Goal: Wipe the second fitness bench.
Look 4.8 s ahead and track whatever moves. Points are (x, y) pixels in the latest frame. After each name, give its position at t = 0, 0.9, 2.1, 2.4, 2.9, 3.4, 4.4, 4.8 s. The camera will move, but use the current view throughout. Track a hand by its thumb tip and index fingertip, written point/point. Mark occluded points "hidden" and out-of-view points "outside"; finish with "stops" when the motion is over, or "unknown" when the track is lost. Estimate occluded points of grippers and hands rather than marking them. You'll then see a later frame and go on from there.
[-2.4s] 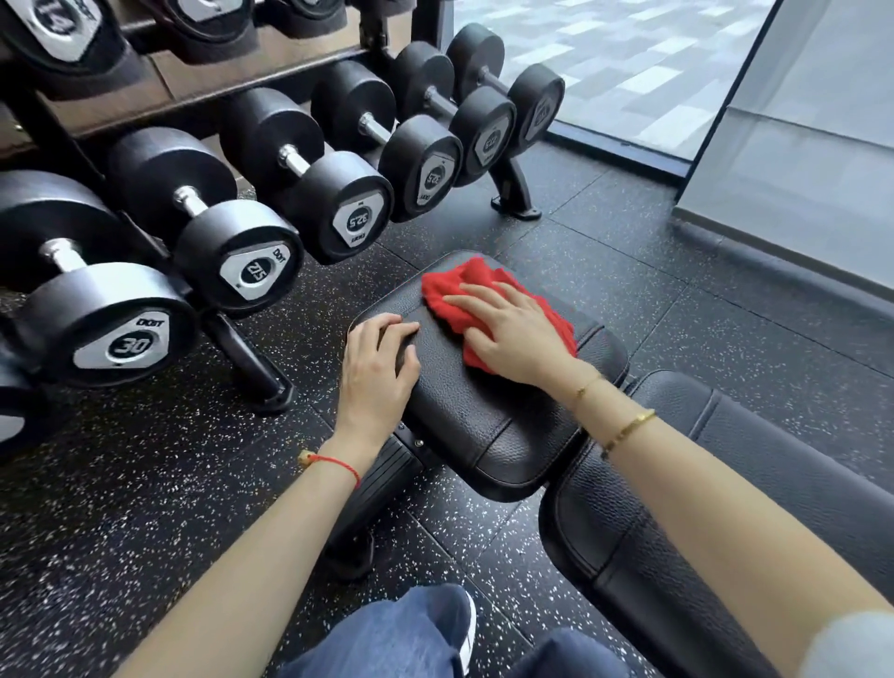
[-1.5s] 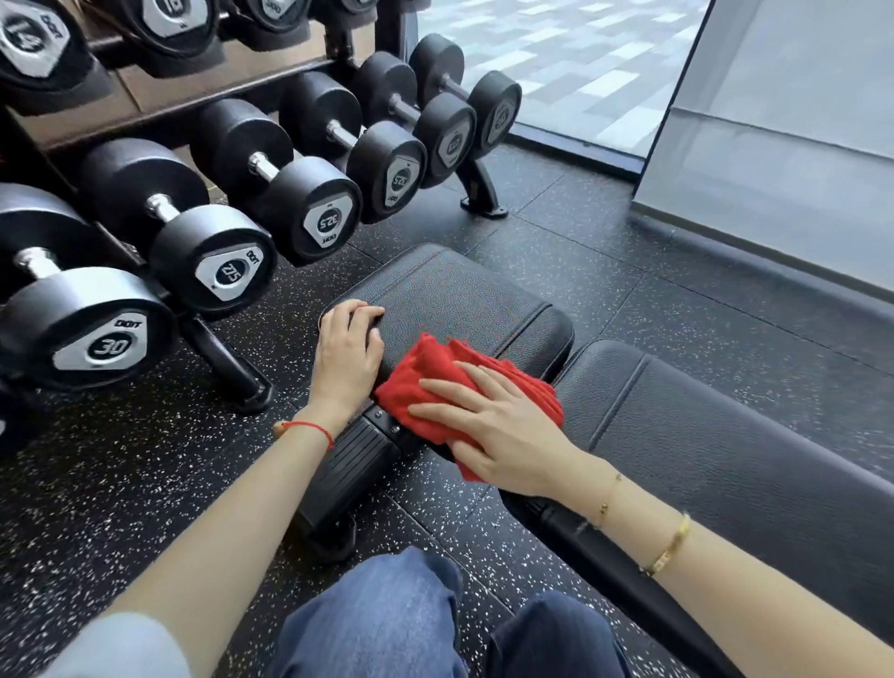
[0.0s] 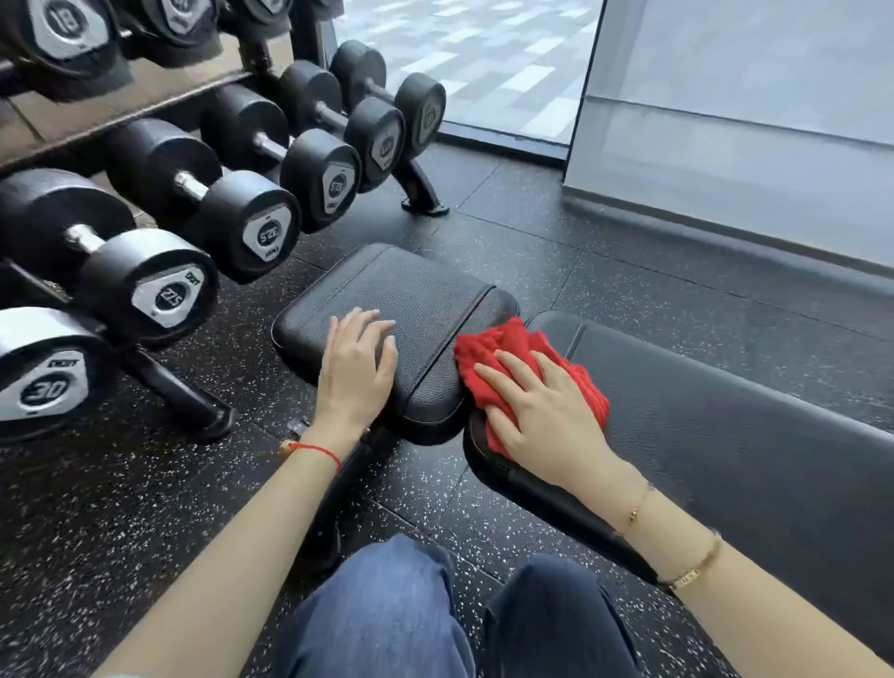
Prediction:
red towel: (528, 380) (728, 432) outside (786, 508) outside outside outside outside
left hand: (388, 340)/(390, 325) (620, 412)/(623, 380) (631, 432)/(633, 402) (628, 432)/(632, 403) (629, 432)/(631, 404) (634, 436)/(630, 407) (845, 560)/(829, 520) (839, 553)/(835, 520)
right hand: (490, 409)/(483, 366) (666, 426)/(670, 379) (873, 505)/(885, 459) (721, 506)/(721, 451) (875, 503)/(890, 462) (881, 569)/(883, 511) outside outside

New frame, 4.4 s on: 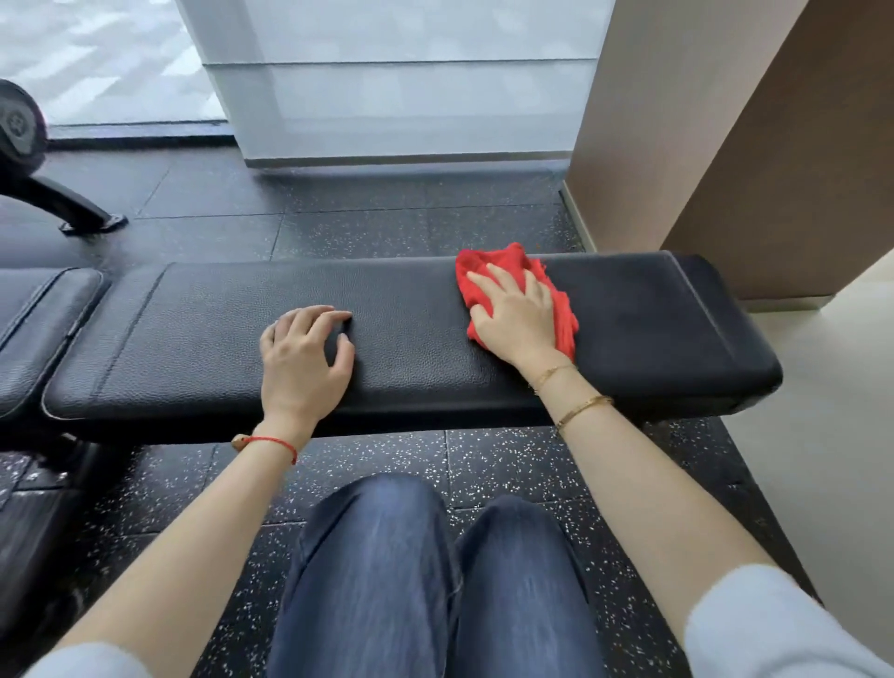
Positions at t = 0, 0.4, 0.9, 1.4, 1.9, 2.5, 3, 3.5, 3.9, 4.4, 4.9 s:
red towel: (514, 299) (519, 325) (513, 320) (631, 301) (622, 330) (566, 324) (604, 287) (714, 332) (567, 268) (561, 273) (498, 319)
left hand: (344, 339)/(344, 321) (340, 337)/(347, 319) (390, 327)/(385, 314) (453, 324)/(448, 306) (450, 328)/(448, 307) (447, 328)/(448, 306) (448, 329)/(448, 306) (448, 331)/(447, 307) (447, 330)/(448, 308) (365, 327)/(365, 315) (357, 332)/(366, 315)
right hand: (474, 308)/(471, 275) (489, 342)/(475, 307) (480, 340)/(466, 305) (590, 301)/(590, 272) (586, 343)/(577, 307) (535, 343)/(518, 305) (563, 295)/(558, 264) (673, 327)/(679, 297) (533, 273)/(523, 250) (523, 276)/(514, 251) (470, 338)/(448, 305)

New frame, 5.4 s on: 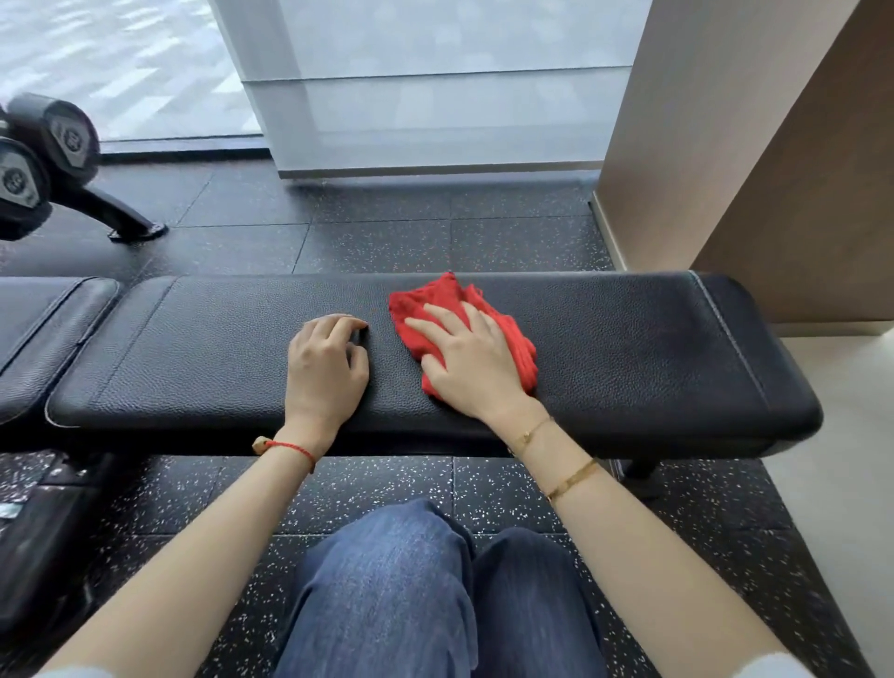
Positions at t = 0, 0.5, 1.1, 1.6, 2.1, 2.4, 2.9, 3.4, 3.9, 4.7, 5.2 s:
red towel: (461, 335) (619, 324) (512, 339) (446, 311) (358, 297) (262, 342) (292, 300) (370, 362) (258, 345) (204, 354) (250, 318)
left hand: (351, 350)/(359, 332) (351, 348)/(359, 330) (351, 348)/(359, 333) (341, 352)/(350, 335) (178, 350)/(187, 332) (153, 354)/(163, 335) (152, 355)/(162, 335) (144, 360)/(158, 337) (149, 361)/(161, 335) (106, 363)/(122, 340) (111, 365)/(124, 341)
right hand: (427, 358)/(411, 321) (573, 320)/(574, 288) (477, 357)/(462, 319) (406, 321)/(398, 287) (317, 306)/(317, 275) (231, 367)/(219, 329) (251, 309)/(258, 277) (336, 366)/(344, 326) (223, 368)/(219, 326) (171, 385)/(158, 346) (206, 333)/(209, 295)

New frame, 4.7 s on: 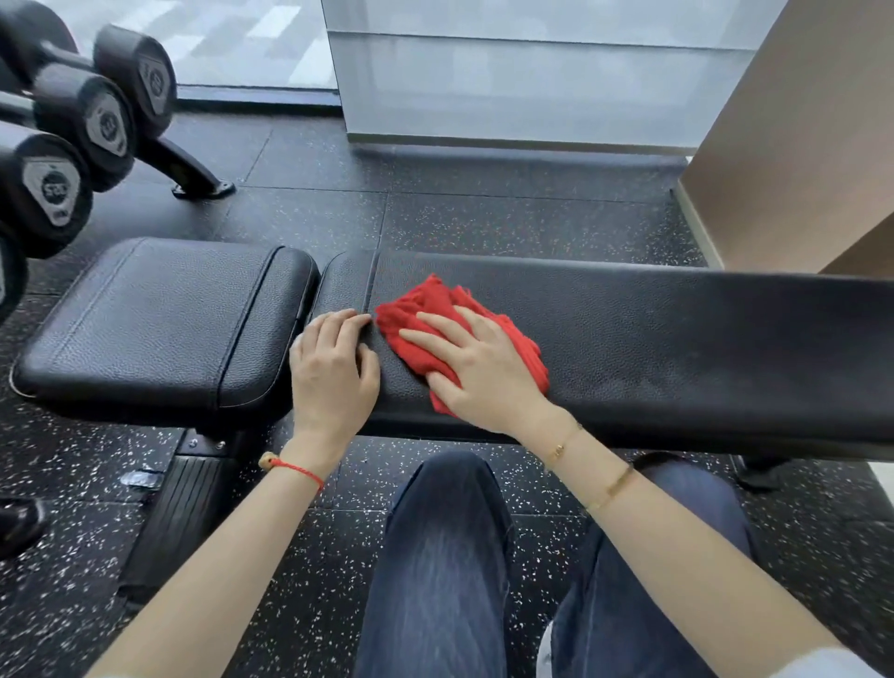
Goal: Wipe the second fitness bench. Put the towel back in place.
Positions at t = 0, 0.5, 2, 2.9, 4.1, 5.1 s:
red towel: (460, 344) (488, 307) (639, 318) (613, 340) outside hidden
left hand: (361, 348)/(361, 323) (363, 350)/(361, 324) (511, 341)/(512, 321) (515, 341)/(513, 320) outside unknown
right hand: (431, 374)/(408, 332) (446, 320)/(441, 280) (593, 321)/(593, 284) (608, 333)/(651, 323) outside unknown

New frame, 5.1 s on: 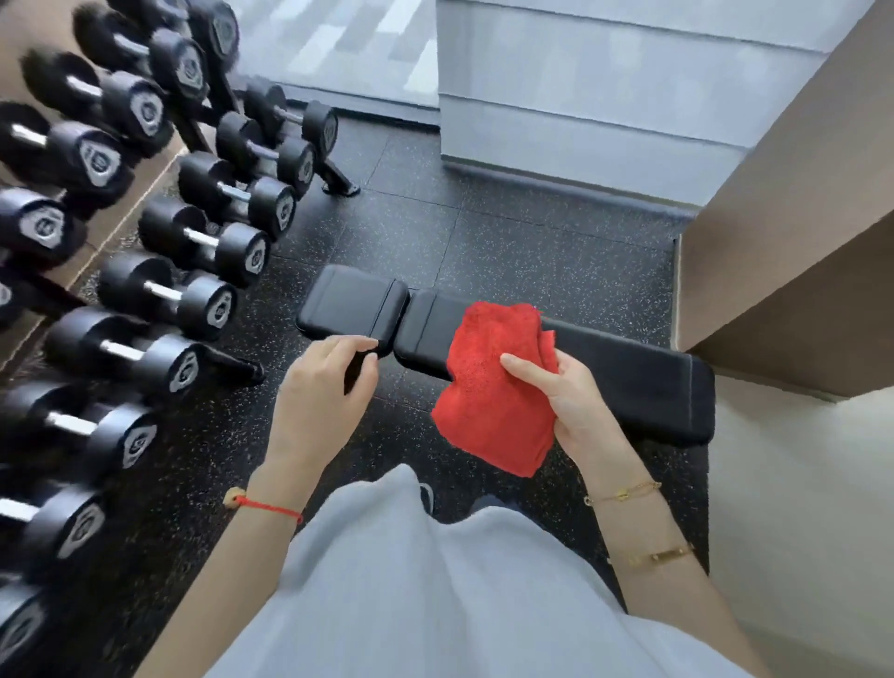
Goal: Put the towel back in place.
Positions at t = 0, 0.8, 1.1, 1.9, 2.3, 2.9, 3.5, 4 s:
red towel: (494, 386) outside outside outside outside hidden hidden hidden
left hand: (367, 362)/(369, 349) outside outside outside unknown
right hand: (500, 361)/(503, 350) outside/(333, 673) outside outside outside unknown

